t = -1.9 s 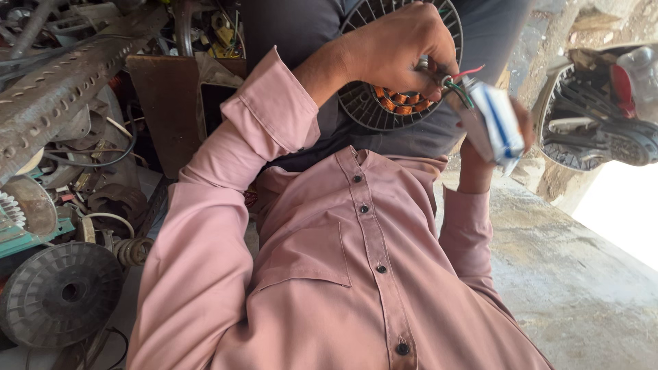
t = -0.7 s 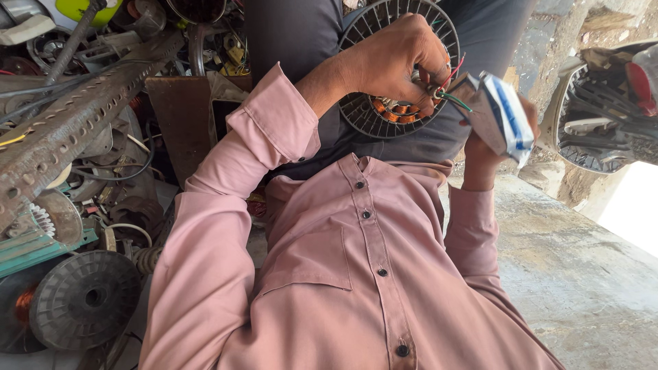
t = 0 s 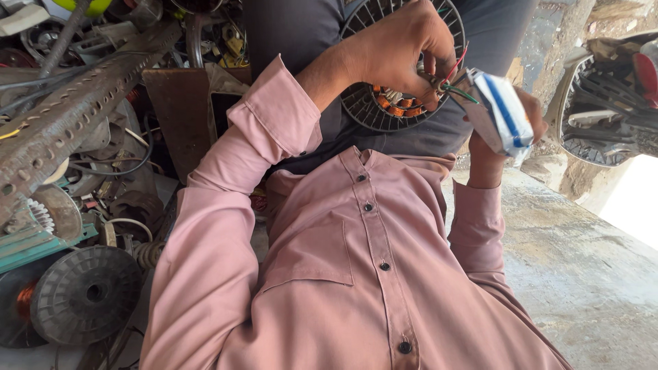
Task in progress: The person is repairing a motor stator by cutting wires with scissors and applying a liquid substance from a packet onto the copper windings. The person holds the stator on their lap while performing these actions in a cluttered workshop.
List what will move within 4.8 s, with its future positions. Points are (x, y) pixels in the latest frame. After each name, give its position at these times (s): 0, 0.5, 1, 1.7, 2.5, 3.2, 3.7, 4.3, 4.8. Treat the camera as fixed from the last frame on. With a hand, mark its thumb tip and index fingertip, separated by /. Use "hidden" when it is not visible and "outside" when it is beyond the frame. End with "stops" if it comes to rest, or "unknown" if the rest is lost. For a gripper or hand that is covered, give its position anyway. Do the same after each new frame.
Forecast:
white and blue packet: (498, 111) (502, 116) (499, 119) (504, 96) (505, 102) (496, 113) (490, 116) (485, 121) (495, 116)
left hand: (435, 107)/(448, 81) (430, 105)/(447, 83) (430, 108)/(439, 84) (437, 109)/(436, 77) (437, 27)/(424, 23) (431, 19)/(424, 18) (439, 28)/(430, 31) (427, 98)/(442, 82) (427, 107)/(446, 84)
right hand: (463, 105)/(498, 90) (468, 106)/(509, 92) (460, 108)/(499, 93) (470, 89)/(508, 74) (493, 90)/(517, 81) (460, 105)/(494, 95) (467, 102)/(495, 98) (468, 107)/(491, 103) (470, 108)/(497, 102)

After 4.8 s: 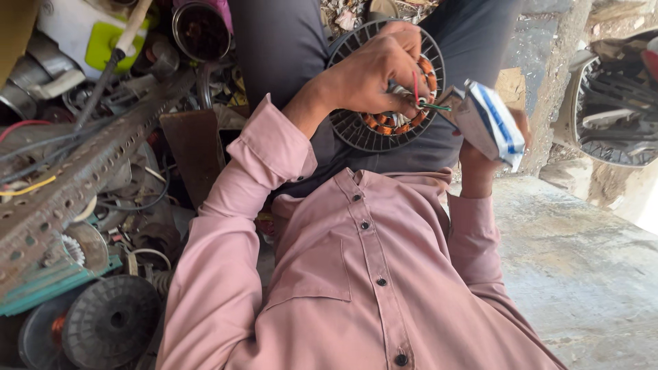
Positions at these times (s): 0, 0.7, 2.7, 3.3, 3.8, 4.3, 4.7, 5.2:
white and blue packet: (487, 122) (479, 116) (496, 118) (486, 123) (488, 132) (480, 132) (478, 133) (455, 144)
left hand: (411, 122)/(427, 100) (413, 124)/(425, 97) (424, 60)/(414, 54) (414, 115)/(427, 89) unknown
right hand: (462, 116)/(487, 109) (458, 109)/(485, 106) (459, 121)/(506, 105) (454, 122)/(488, 105) (462, 127)/(488, 114) (461, 123)/(486, 108) (458, 126)/(479, 112) (446, 131)/(464, 122)

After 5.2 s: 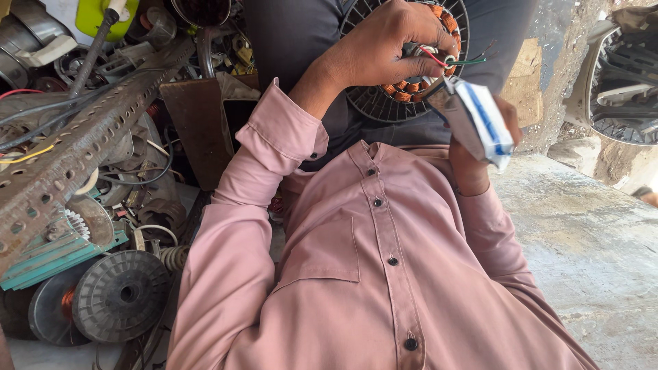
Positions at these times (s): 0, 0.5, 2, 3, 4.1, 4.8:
motor stator with copper windings: (417, 54) (417, 57) (430, 31) (440, 80) (440, 77) (435, 74)
white and blue packet: (477, 119) (505, 109) outside outside (581, 22) (573, 20)
left hand: (445, 80)/(453, 52) outside (397, 37)/(390, 39) (424, 95)/(419, 80) (424, 92)/(417, 77) (423, 96)/(414, 73)
right hand: (468, 106)/(488, 96) (474, 102)/(503, 86) (648, 124)/(636, 68) (511, 27)/(542, 5) (516, 31)/outside (526, 30)/outside

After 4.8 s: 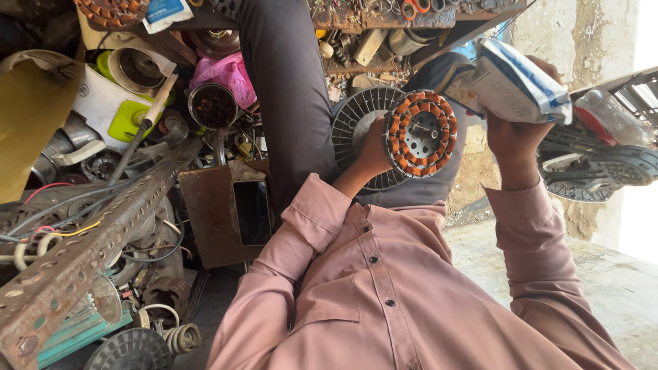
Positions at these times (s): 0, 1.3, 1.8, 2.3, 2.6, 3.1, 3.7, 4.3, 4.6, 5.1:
white and blue packet: (512, 84) (523, 96) (516, 97) (524, 95) (532, 110) (538, 111) (531, 118) (532, 121) (529, 129) (527, 141)
left hand: (417, 149)/(406, 134) (411, 145)/(406, 128) (409, 146)/(405, 129) (406, 142)/(402, 122) (407, 143)/(397, 116) (407, 144)/(397, 113) (408, 147)/(394, 113) stops
right hand: (484, 92)/(512, 65) (496, 98)/(521, 76) (495, 93)/(513, 77) (507, 90)/(521, 72) (513, 106)/(526, 90) (510, 98)/(525, 86) (508, 108)/(525, 96) (510, 107)/(531, 95) (503, 112)/(522, 100) (505, 126)/(526, 115)

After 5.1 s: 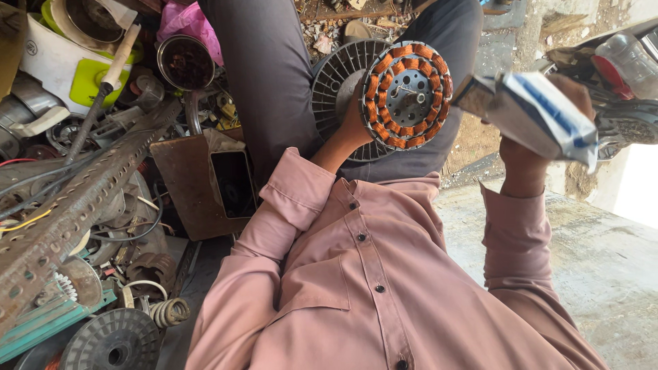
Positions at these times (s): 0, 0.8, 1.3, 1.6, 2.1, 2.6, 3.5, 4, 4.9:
motor stator with copper windings: (408, 96) (410, 93) (409, 97) (409, 92) (415, 89) (414, 88) (417, 86) (420, 85) (423, 83)
white and blue packet: (535, 114) (533, 115) (541, 118) (531, 131) (514, 148) (518, 155) (522, 144) (519, 138) (528, 149)
left hand: (399, 113)/(384, 76) (402, 113)/(390, 76) (400, 112)/(390, 79) (395, 107)/(389, 78) (396, 101)/(389, 74) (403, 106)/(389, 74) (402, 101)/(392, 72) (407, 104)/(395, 72) (407, 103)/(395, 76)
right hand: (511, 95)/(537, 82) (518, 111)/(549, 87) (518, 96)/(546, 85) (513, 108)/(539, 97) (496, 124)/(526, 113) (495, 129)/(529, 119) (496, 131)/(544, 118) (495, 126)/(536, 114) (500, 132)/(539, 128)

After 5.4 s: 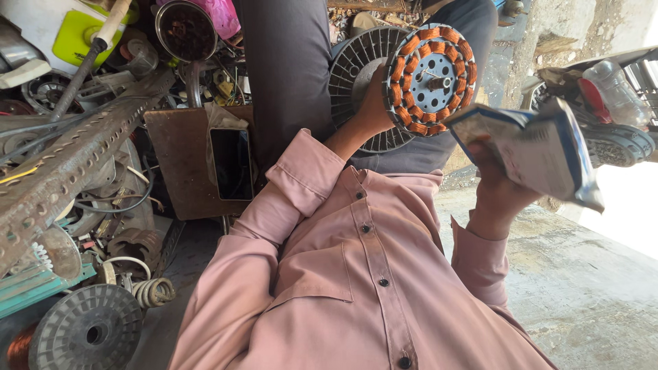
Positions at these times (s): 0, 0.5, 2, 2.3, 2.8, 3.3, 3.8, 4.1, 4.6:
motor stator with copper windings: (433, 80) (436, 77) (435, 76) (438, 75) (443, 71) (445, 69) (448, 67) (447, 66) (456, 68)
white and blue packet: (535, 151) (523, 164) (511, 167) (502, 163) (495, 148) (496, 144) (500, 133) (501, 141) (501, 102)
left hand: (417, 102)/(407, 70) (421, 104)/(409, 67) (420, 99)/(410, 66) (424, 93)/(417, 74) (433, 95)/(424, 80) (436, 97)/(426, 74) (436, 95)/(424, 67) (439, 95)/(432, 71) (440, 102)/(427, 62)
right hand: (474, 142)/(525, 126) (485, 141)/(535, 138) (486, 146)/(537, 144) (480, 138)/(522, 134) (462, 119)/(508, 114) (460, 119)/(505, 110) (465, 109)/(511, 97) (469, 115)/(514, 109) (467, 88)/(516, 67)

